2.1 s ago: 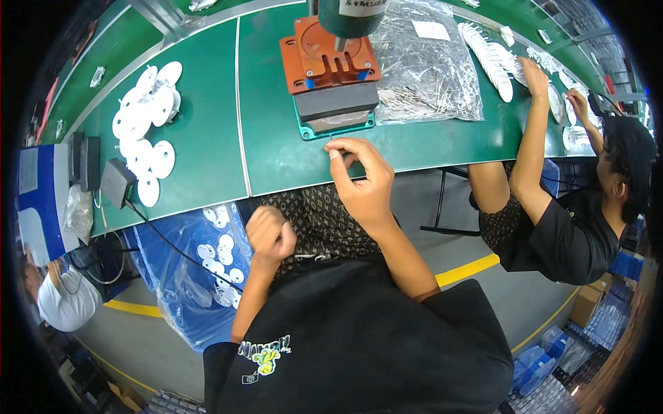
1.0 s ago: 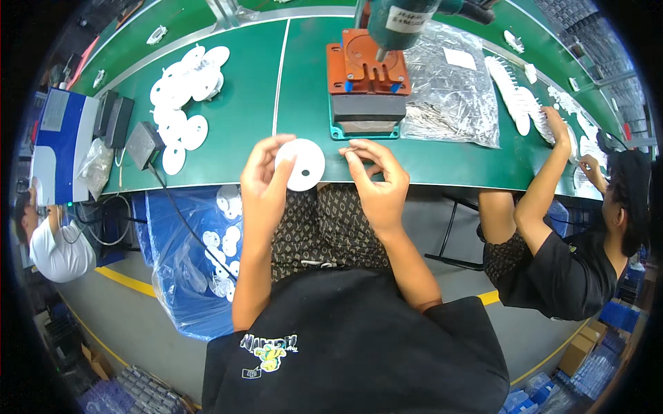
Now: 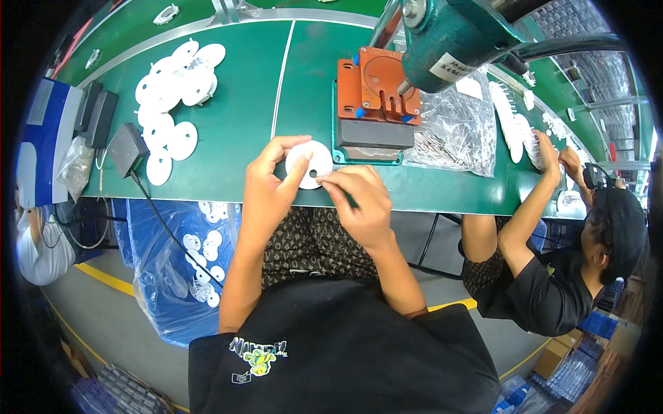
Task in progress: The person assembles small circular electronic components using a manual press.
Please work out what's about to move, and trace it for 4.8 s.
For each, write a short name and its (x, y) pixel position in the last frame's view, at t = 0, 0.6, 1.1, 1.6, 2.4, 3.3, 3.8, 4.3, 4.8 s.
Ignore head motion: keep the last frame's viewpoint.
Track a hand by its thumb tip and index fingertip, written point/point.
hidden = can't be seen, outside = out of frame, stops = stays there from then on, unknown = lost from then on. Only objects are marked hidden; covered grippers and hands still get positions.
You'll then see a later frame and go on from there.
white plastic disc: (310, 165) (310, 172) (366, 86) (383, 90) (381, 173) (521, 156) stops
white plastic disc: (182, 141) (182, 141) (182, 141) (182, 141) (182, 141) (281, 153) (294, 153) (320, 175) (319, 174)
steel press lever with red knob: (570, 45) (570, 45) (570, 45) (590, 148) (573, 42) stops
small metal pin: hidden hidden hidden hidden hidden hidden (417, 135) (348, 169) (326, 177)
left hand: (308, 157)/(306, 140) (312, 194)/(314, 174) (385, 131)/(377, 89) (385, 118)/(389, 60) (321, 197)/(330, 168) (265, 132)/(261, 125) (299, 171)/(280, 135) (311, 198)/(327, 167) (320, 198)/(331, 161)
right hand: (326, 186)/(327, 175) (382, 198)/(383, 181) (391, 183)/(406, 164) (625, 246)/(609, 224) (392, 195)/(418, 178) (415, 144)/(420, 139) (420, 142)/(425, 132) (358, 174)/(362, 163) (331, 189)/(336, 175)

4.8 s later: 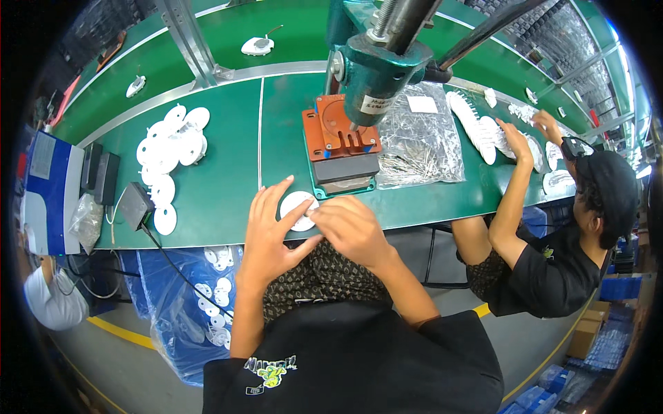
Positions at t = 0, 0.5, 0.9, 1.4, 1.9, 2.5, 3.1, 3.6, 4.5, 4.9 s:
white plastic disc: (299, 211) (333, 142) (342, 122) (339, 131) (397, 185) (489, 159) (481, 150) (490, 154) stops
white plastic disc: hidden hidden hidden hidden hidden hidden hidden (240, 166) (298, 203) (302, 206)
steel press lever with red knob: (492, 27) (492, 27) (446, 16) (507, 101) (492, 24) stops
small metal pin: hidden hidden hidden hidden hidden hidden hidden hidden (394, 164) (341, 202)
left hand: (307, 233)/(310, 199) (332, 170)/(336, 148) (341, 151)/(328, 127) (335, 148)/(333, 119) (290, 208)/(289, 186) (188, 161)/(187, 148) (188, 160)/(188, 149) (233, 183)/(235, 172) (302, 222)/(298, 198) (307, 224)/(301, 202)
right hand: (315, 223)/(316, 210) (368, 214)/(369, 198) unknown

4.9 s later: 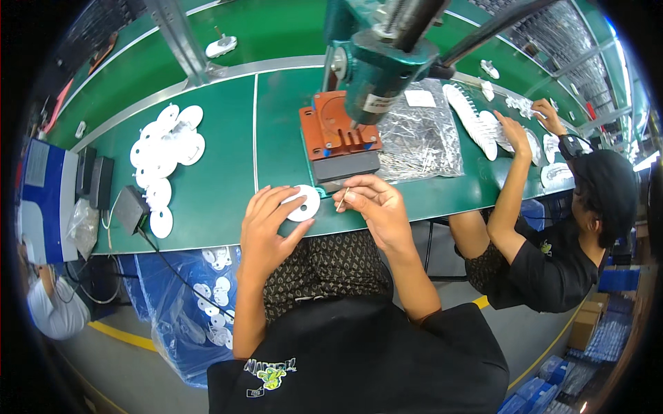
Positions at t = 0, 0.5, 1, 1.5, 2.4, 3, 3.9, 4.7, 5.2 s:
white plastic disc: (301, 203) (301, 205) (303, 205) (341, 137) (332, 121) (340, 117) (288, 155) (507, 162) (495, 152)
steel press lever with red knob: (497, 25) (497, 25) (497, 25) (497, 25) (479, 8) (594, 120) outside stops
small metal pin: (342, 199) (311, 206) hidden hidden hidden hidden hidden hidden hidden
left hand: (307, 221)/(301, 199) (312, 222)/(304, 201) (306, 221)/(301, 200) (336, 156)/(338, 133) (338, 143)/(331, 97) (338, 138)/(335, 100) (278, 180)/(279, 147) (172, 220)/(155, 203) (154, 222)/(146, 208)
right hand: (348, 196)/(344, 181) (318, 210)/(318, 201) (307, 226)/(305, 205) (349, 195)/(366, 173) unknown

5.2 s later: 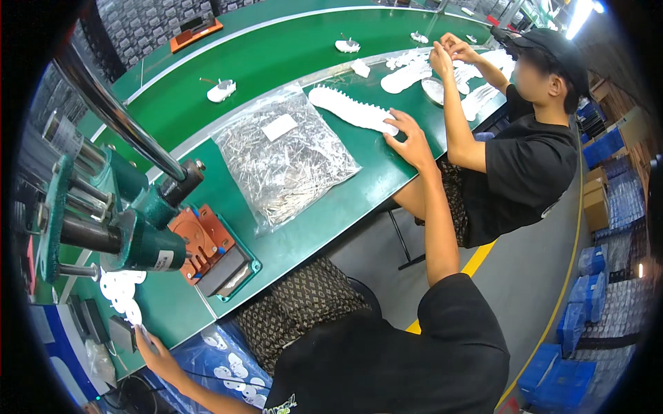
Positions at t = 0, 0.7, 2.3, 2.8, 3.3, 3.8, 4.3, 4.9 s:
white plastic disc: (146, 336) (176, 297) (286, 239) (287, 242) (281, 242) (205, 273) (186, 253) (191, 250)
steel press lever with red knob: (116, 116) (116, 116) (116, 116) (116, 116) (116, 116) (116, 116) (164, 145) (237, 269)
small metal pin: hidden (287, 195) (303, 227) (297, 233) (294, 239) hidden hidden hidden
left hand: (146, 335)/(135, 327) (177, 287)/(163, 277) (309, 245)/(296, 228) (307, 244)/(290, 225) (303, 246)/(285, 231) (232, 283)/(219, 277) (217, 254)/(190, 243) (222, 247)/(186, 227)
right hand: (386, 136)/(384, 121) (294, 195)/(291, 188) (308, 224)/(305, 224) (301, 231)/(298, 228) (301, 237)/(299, 231) (313, 225)/(307, 216) unknown

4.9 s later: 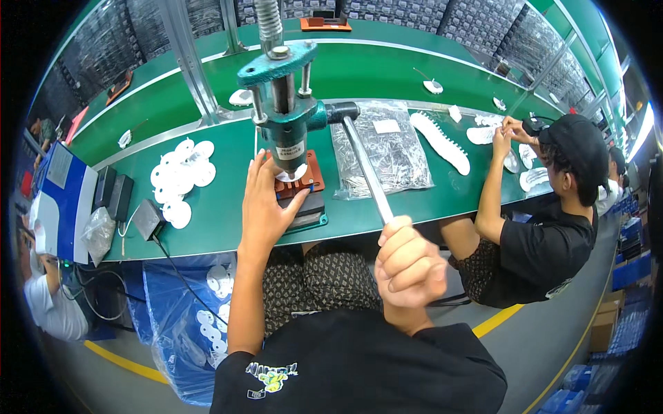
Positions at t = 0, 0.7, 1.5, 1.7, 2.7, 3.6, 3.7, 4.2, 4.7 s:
white plastic disc: (291, 170) (312, 248) (472, 172) (467, 167) hidden hidden hidden hidden hidden
white plastic disc: (178, 213) (178, 213) (176, 216) (174, 219) (176, 218) (192, 234) (193, 230) (238, 230) (256, 217)
steel press lever with red knob: (368, 171) (337, 39) stops
row of overlapping white discs: (440, 143) (440, 143) (440, 143) (440, 143) (426, 132) stops
small metal pin: hidden hidden hidden hidden hidden (364, 190) (364, 194) (370, 190) (311, 226)
left hand: (302, 191)/(281, 159) (305, 264)/(301, 246) (178, 228)/(166, 215) (178, 228)/(167, 215) (177, 228)/(169, 217) (197, 241)/(191, 229) (196, 238)/(191, 225) (219, 214)/(223, 210) (256, 235)/(250, 218)
right hand: (463, 267)/(399, 284) (311, 264)/(318, 245) (465, 182)/(475, 173) (464, 177)/(473, 169) (427, 160)/(451, 158) (366, 194)/(369, 189) (370, 197)/(373, 192) (374, 193)/(374, 189) (317, 229)/(318, 215)

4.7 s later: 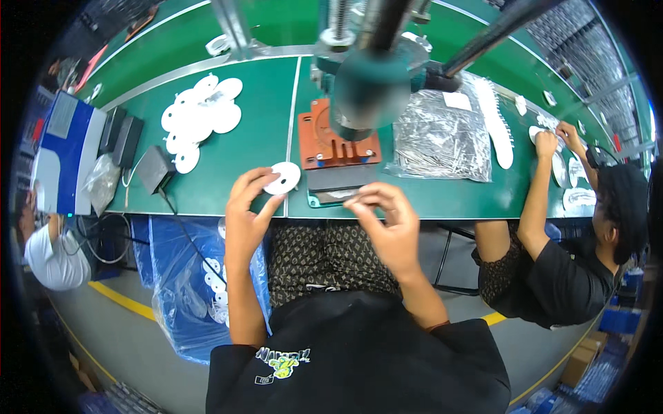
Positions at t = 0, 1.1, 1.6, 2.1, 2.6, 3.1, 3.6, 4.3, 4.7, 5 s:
white plastic disc: (282, 178) (287, 192) (335, 143) (336, 125) (337, 127) (331, 217) (503, 162) stops
white plastic disc: hidden hidden hidden hidden hidden hidden hidden (193, 148) (181, 128) (257, 169)
steel press lever with red knob: (497, 29) (497, 29) (497, 29) (452, 29) (518, 103) (444, 8) stops
small metal pin: hidden hidden hidden hidden hidden hidden hidden hidden (426, 157) (439, 167)
left hand: (279, 198)/(274, 176) (283, 215)/(285, 197) (332, 167)/(327, 138) (350, 156)/(325, 110) (337, 156)/(326, 119) (306, 225)/(323, 213) (184, 152)/(184, 130) (201, 143)/(199, 128) (173, 139)/(171, 130) (246, 183)/(251, 170)
right hand: (355, 206)/(359, 189) (293, 221)/(291, 201) (350, 228)/(354, 210) unknown

